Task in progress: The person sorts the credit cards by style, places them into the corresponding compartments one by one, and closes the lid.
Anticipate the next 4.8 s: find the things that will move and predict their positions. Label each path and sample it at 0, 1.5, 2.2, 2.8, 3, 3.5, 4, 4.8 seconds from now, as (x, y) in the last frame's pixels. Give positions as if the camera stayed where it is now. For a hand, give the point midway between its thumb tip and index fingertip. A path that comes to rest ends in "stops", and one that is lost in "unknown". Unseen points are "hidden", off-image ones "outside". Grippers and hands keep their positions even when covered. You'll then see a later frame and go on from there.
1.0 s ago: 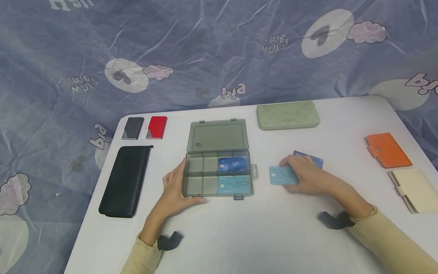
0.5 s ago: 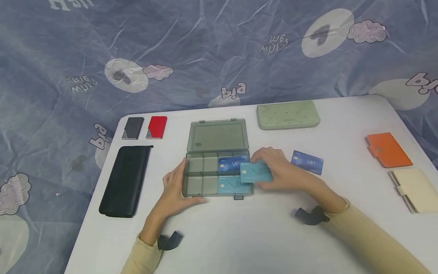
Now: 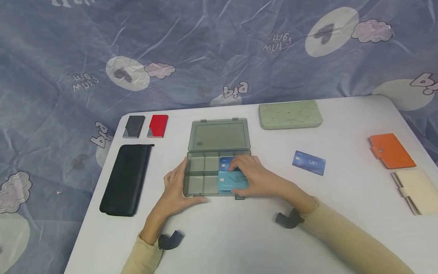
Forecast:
dark blue VIP card: (309, 163) (309, 163) (308, 161) (295, 160) (273, 159) (231, 160) (234, 162) (234, 164)
left hand: (200, 179) (201, 179) (201, 179) (201, 179) (201, 179) (200, 178) (201, 179) (190, 162)
right hand: (236, 182) (316, 164) (316, 163) (300, 162) (278, 160) (235, 160) (239, 160) (254, 151)

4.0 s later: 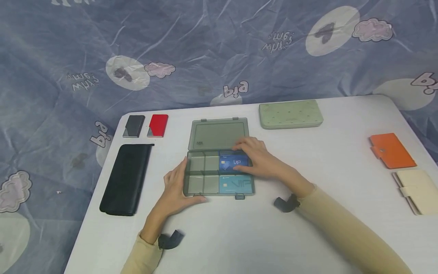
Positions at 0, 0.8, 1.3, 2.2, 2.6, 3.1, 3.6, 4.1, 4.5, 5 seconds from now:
left hand: (201, 178) (190, 161) (191, 155) (191, 153) (190, 154) (198, 162) (202, 181) (202, 184) (200, 183) (205, 182)
right hand: (239, 159) (254, 150) (254, 150) (255, 155) (255, 162) (252, 175) (247, 186) (243, 185) stops

